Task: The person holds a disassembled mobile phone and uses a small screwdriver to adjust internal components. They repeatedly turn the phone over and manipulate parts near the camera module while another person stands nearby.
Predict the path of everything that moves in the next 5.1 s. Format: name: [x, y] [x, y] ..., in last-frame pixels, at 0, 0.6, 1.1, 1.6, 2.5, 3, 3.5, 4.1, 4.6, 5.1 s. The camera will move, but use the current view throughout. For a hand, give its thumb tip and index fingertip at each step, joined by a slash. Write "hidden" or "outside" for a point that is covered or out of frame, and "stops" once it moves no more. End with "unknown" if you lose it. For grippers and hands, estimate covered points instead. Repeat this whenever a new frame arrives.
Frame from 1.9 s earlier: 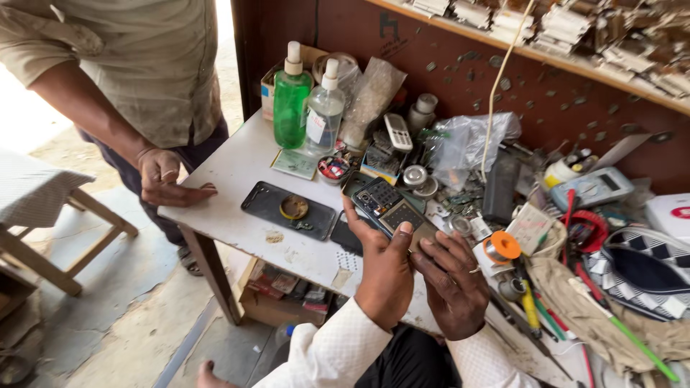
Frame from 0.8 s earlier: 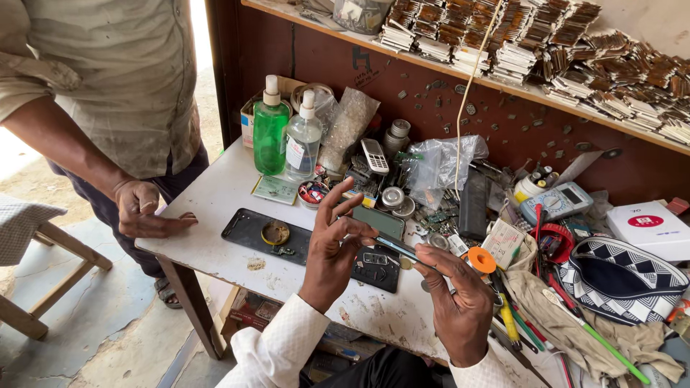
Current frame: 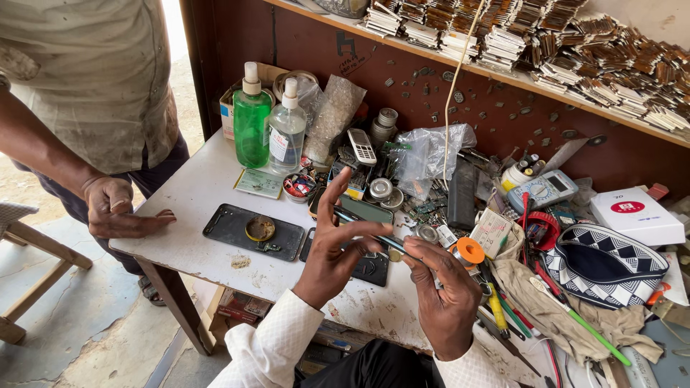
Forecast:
disassembled smartphone with exposed internals: [383, 236] [387, 239] [396, 232] [399, 237] [392, 236] [396, 225] [397, 226] [374, 229] [376, 229] [384, 228]
left hand: [372, 247]/[384, 234] [379, 240]/[388, 237] [362, 223]/[360, 206] [363, 221]/[362, 216] [370, 234]/[382, 224] [387, 242]/[337, 199] [400, 251]/[413, 231] [365, 246]/[379, 222] [359, 247]/[377, 222] [370, 239]/[385, 218]
right hand: [408, 263]/[411, 244] [409, 256]/[417, 247] [431, 258]/[441, 251] [432, 264]/[443, 257] [428, 267]/[436, 259] [426, 270]/[425, 266] [412, 276]/[410, 266] [538, 255]/[551, 230] [400, 309]/[419, 281] [408, 282]/[416, 278]

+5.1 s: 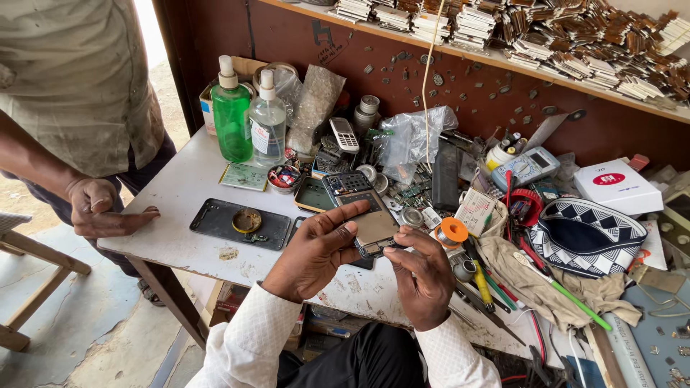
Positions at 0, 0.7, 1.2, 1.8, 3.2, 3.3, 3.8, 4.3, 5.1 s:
disassembled smartphone with exposed internals: [364, 213] [360, 215] [350, 225] [356, 221] [365, 221] [363, 222] [343, 212] stops
left hand: [353, 223]/[366, 205] [353, 240]/[352, 196] [347, 250]/[335, 196] [363, 256]/[334, 183] [368, 237]/[349, 200] [369, 238]/[348, 200] [355, 235]/[329, 187] [359, 243]/[309, 183] [358, 247]/[328, 198]
right hand: [388, 256]/[392, 252] [395, 266]/[400, 233] [369, 282]/[374, 256] [369, 276]/[380, 247] [382, 255]/[382, 252] [383, 252]/[381, 251] [374, 262]/[407, 217] [371, 261]/[375, 235] [366, 261]/[373, 230]

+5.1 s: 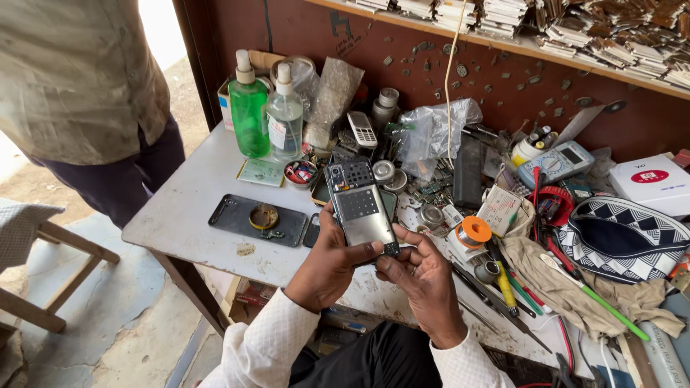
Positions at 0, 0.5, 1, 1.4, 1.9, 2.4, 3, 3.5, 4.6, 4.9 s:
disassembled smartphone with exposed internals: [361, 211] [350, 220] [325, 251] [323, 255] [322, 252] [323, 252] [323, 252] [324, 251] [327, 248] [322, 250]
small black screwdriver with silver cap: [468, 282] [468, 282] [466, 283] [465, 283] [407, 282] [387, 287] [370, 290] [367, 296] [400, 271] [385, 275]
left hand: [377, 245]/[348, 195] [368, 259]/[334, 209] [353, 287]/[310, 241] [349, 288]/[303, 245] [350, 283]/[301, 244] [351, 284]/[302, 245] [352, 283]/[303, 245] [352, 282]/[302, 243] [348, 277]/[302, 236] [356, 277]/[306, 240]
right hand: [385, 259]/[393, 227] [375, 273]/[382, 240] [420, 282]/[427, 254] [473, 292]/[474, 274] [403, 282]/[446, 252] [391, 285]/[424, 260] [377, 286]/[410, 263] [374, 284]/[414, 267] [404, 255]/[406, 238] [389, 280]/[421, 255]

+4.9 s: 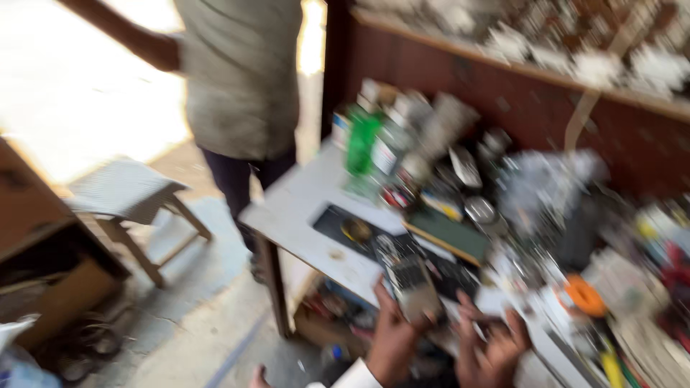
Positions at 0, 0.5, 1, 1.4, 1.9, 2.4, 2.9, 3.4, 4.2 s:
disassembled smartphone with exposed internals: [409, 280] [408, 287] [416, 289] [421, 286] [427, 291] [421, 320] [396, 333] [400, 365] [409, 375]
small black screwdriver with silver cap: [485, 319] [490, 338] [492, 354] [483, 348] [482, 357] [474, 384] [523, 340] [473, 319] [466, 311]
left hand: [438, 315]/[395, 267] [431, 326]/[389, 274] [435, 328]/[402, 273] [439, 328]/[403, 273] [447, 335]/[406, 276] [420, 320]/[408, 285] [394, 321]/[405, 299] [397, 352]/[407, 318] [406, 362]/[421, 331]
right hand: [469, 327]/[509, 311] [465, 335]/[520, 331] [462, 354]/[472, 329] [447, 348]/[474, 319] [450, 355]/[473, 327] [436, 387]/[453, 356] [492, 347]/[500, 335] [475, 323]/[467, 311] [450, 322]/[448, 315]

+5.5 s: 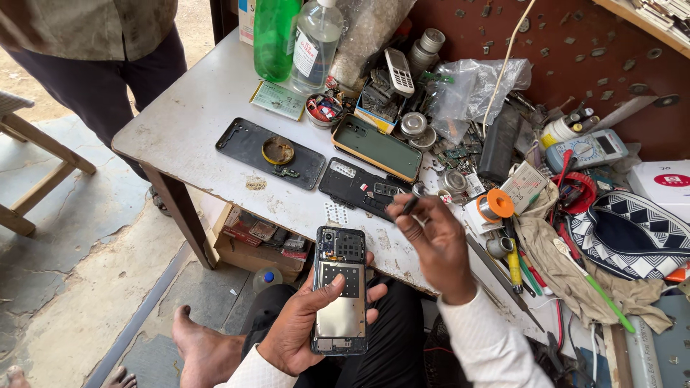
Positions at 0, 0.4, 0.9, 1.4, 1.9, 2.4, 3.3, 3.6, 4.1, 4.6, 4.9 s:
disassembled smartphone with exposed internals: [341, 290] [341, 290] [341, 290] [342, 290] [341, 290] [340, 290] [338, 289] [337, 287] [335, 287] [344, 284] [351, 278]
small black screwdriver with silver cap: [409, 206] [396, 219] [392, 217] [382, 219] [386, 214] [383, 214] [411, 237] [403, 241] [405, 229] [407, 233] [393, 237]
left hand: [340, 278]/[353, 248] [342, 276]/[352, 248] [342, 275]/[351, 245] [342, 276]/[350, 247] [340, 277]/[349, 248] [340, 277]/[351, 252] [342, 275]/[366, 252] [336, 276]/[351, 246] [335, 278]/[354, 248] [347, 275]/[360, 246] [355, 268]/[364, 242]
right hand: [399, 218]/[399, 196] [384, 229]/[415, 193] [380, 229]/[409, 194] [362, 238]/[399, 196] [372, 224]/[399, 190] [363, 231]/[394, 192] [406, 249]/[407, 233] [401, 249]/[398, 237] [398, 237]/[403, 226] [389, 241]/[389, 241] [376, 247]/[373, 247]

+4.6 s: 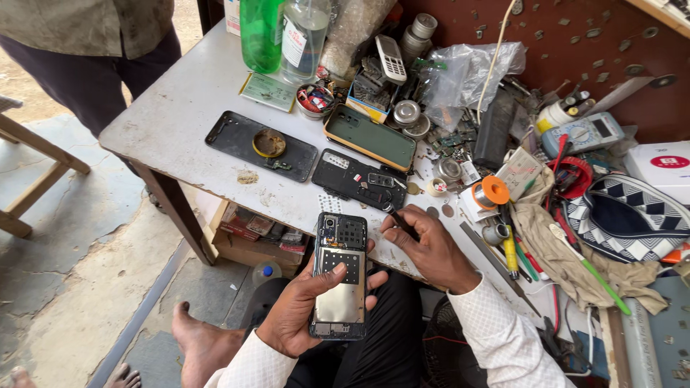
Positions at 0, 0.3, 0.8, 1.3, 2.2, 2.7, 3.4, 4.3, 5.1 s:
disassembled smartphone with exposed internals: [340, 276] [347, 269] [346, 269] [345, 271] [353, 270] [358, 269] stops
small black screwdriver with silver cap: [402, 223] [389, 227] [387, 228] [390, 233] [421, 219] [390, 257] [375, 265] [381, 281] [377, 278]
left hand: [342, 267]/[355, 237] [350, 260]/[359, 233] [351, 259]/[362, 232] [349, 262]/[359, 237] [361, 265]/[357, 232] [368, 264]/[359, 228] [366, 268]/[361, 231] [370, 272]/[354, 229] [372, 269]/[349, 229]
right hand: [384, 231]/[384, 232] [371, 239]/[368, 238] [370, 239]/[371, 236] [371, 241]/[370, 232] [408, 215]/[402, 206] [389, 262]/[361, 234] [384, 262]/[358, 237] [381, 266]/[361, 240] [379, 270]/[359, 242]

